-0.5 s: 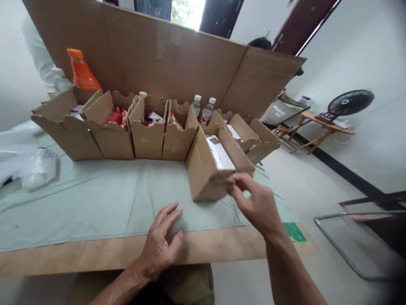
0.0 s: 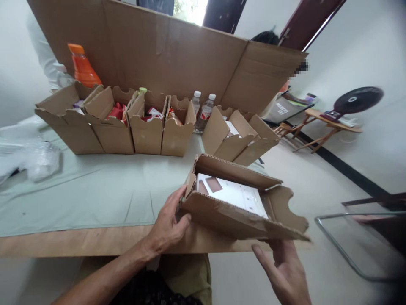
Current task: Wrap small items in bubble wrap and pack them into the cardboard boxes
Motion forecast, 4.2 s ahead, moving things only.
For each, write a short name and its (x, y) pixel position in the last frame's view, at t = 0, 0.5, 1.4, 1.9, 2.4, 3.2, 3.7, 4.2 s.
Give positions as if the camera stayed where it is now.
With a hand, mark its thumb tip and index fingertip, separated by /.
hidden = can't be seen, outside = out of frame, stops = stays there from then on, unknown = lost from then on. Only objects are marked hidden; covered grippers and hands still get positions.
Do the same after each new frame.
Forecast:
cardboard box with white carton: (236, 203) (186, 150) (180, 150) stops
long bubble wrap strip: (43, 161) (43, 161) (73, 171) (155, 207) (164, 207) (172, 199) stops
left hand: (186, 212)/(186, 185) (152, 175)/(151, 159) (48, 191)/(53, 182) (133, 217)/(137, 214) (168, 235)/(161, 220) (114, 205)/(112, 208) (154, 211)/(157, 193) (158, 216)/(158, 196)
right hand: (252, 240)/(260, 221) (195, 177)/(200, 169) (202, 187)/(205, 181) (172, 206)/(168, 194) (185, 201)/(177, 196) (217, 199)/(219, 195) (165, 205)/(162, 191) (218, 202)/(219, 193)

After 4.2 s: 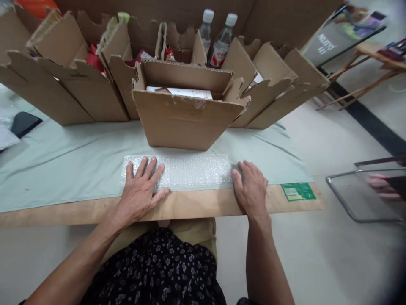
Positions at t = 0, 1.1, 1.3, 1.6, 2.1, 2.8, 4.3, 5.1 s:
long bubble wrap strip: (180, 172) (133, 206) (113, 202) (115, 176) (119, 165) (117, 165) (127, 174) (146, 198)
left hand: (166, 186)/(164, 166) (101, 216)/(114, 201) (95, 229)/(109, 213) (104, 217)/(114, 196) (104, 195)/(109, 190) (103, 198)/(103, 183) (114, 180)/(116, 170) (140, 205)/(144, 195)
right hand: (232, 170)/(233, 161) (173, 164)/(163, 159) (100, 127)/(97, 132) (133, 144)/(116, 138) (136, 186)/(129, 173) (135, 193)/(122, 193) (138, 189)/(127, 178) (148, 210)/(149, 170)

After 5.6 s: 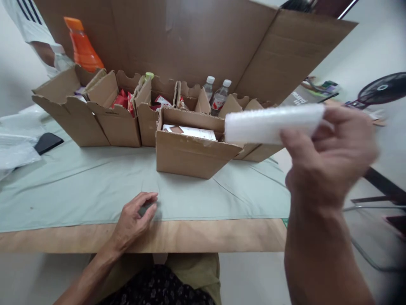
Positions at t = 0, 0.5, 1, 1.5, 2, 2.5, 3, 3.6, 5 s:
cardboard box with white carton: (192, 146) (192, 146) (192, 146) (192, 146) (199, 158) (223, 184) (232, 175) (237, 165) (220, 119)
long bubble wrap strip: (273, 125) (231, 128) (226, 135) (257, 176) (257, 176) (257, 176) (257, 176) (257, 176) hidden
left hand: (154, 203)/(158, 197) (155, 205)/(160, 200) (155, 206)/(160, 202) (150, 197)/(151, 186) (168, 184)/(160, 159) (165, 220)/(157, 188) (192, 183)/(182, 157) (214, 198)/(207, 166) (208, 193)/(210, 172)
right hand: (268, 132)/(283, 119) (233, 124)/(234, 119) (230, 135)/(232, 135) (258, 133)/(248, 135) (213, 182)/(220, 169) (228, 208)/(238, 195) (239, 221)/(260, 202) (244, 199)/(242, 192) (203, 135)/(206, 118)

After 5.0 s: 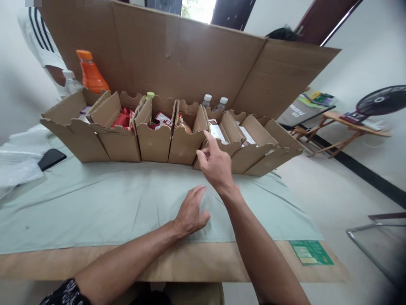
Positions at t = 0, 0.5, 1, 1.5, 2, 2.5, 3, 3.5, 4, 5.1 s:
cardboard box with snack packet: (188, 136) (200, 184) (222, 230) (198, 162) (194, 167) stops
bubble wrap sheet: hidden hidden hidden outside outside (100, 228) (178, 241) (167, 235) (170, 230) (146, 210)
left hand: (206, 211)/(208, 188) (159, 229)/(150, 204) (169, 223)/(158, 191) (145, 200)/(142, 177) (27, 183)/(33, 174) (122, 209)/(130, 208) (166, 250)/(171, 237) (126, 233)/(122, 212) (132, 220)/(129, 202) (123, 214)/(133, 201)
right hand: (199, 152)/(202, 135) (208, 206)/(205, 204) (236, 287)/(247, 247) (205, 190)/(213, 186) (207, 192)/(213, 193) (208, 194)/(212, 186) (221, 198)/(216, 191) (197, 212)/(194, 210) (194, 212)/(192, 198) (164, 213)/(159, 203)

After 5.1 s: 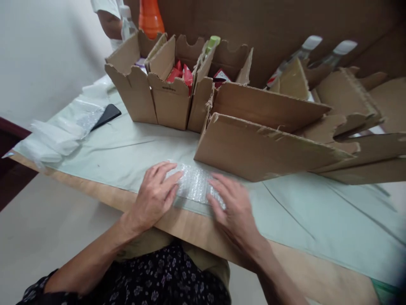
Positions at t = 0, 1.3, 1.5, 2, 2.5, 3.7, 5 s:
bubble wrap sheet: (193, 185) (178, 170) (113, 157) (115, 119) stops
bubble wrap sheet: (46, 151) (46, 151) (46, 151) (46, 151) (46, 151) (22, 164) (198, 226)
left hand: (170, 181)/(180, 172) (153, 175)/(153, 176) (100, 156)/(105, 156) (93, 96)/(85, 85) (20, 158)/(17, 154) outside/(3, 161) (187, 235)/(190, 228)
right hand: (210, 193)/(205, 181) (220, 181)/(225, 160) (193, 184)/(189, 179) (193, 184)/(190, 182) (191, 184)/(189, 182) (192, 186)/(189, 181) (194, 231)/(206, 187)

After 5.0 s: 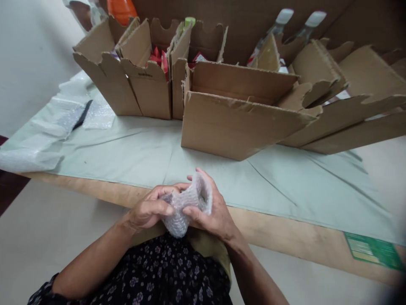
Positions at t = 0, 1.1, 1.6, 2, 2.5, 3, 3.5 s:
cardboard box with snack packet: (238, 114) (238, 114) (238, 114) (223, 119) (231, 121) (234, 114) (234, 114)
bubble wrap sheet: (186, 203) (193, 179) (201, 178) (201, 178) (201, 178) (200, 179) (190, 190)
left hand: (174, 211)/(178, 205) (178, 182)/(185, 179) (186, 147)/(178, 121) (190, 150)/(181, 122) (190, 151)/(184, 122) (173, 167)/(172, 160) (165, 158)/(169, 156)
right hand: (182, 208)/(193, 169) (205, 184)/(199, 174) (255, 157)/(259, 144) (245, 155)/(249, 142) (250, 154)/(253, 143) (232, 171)/(231, 162) (223, 188)/(218, 176)

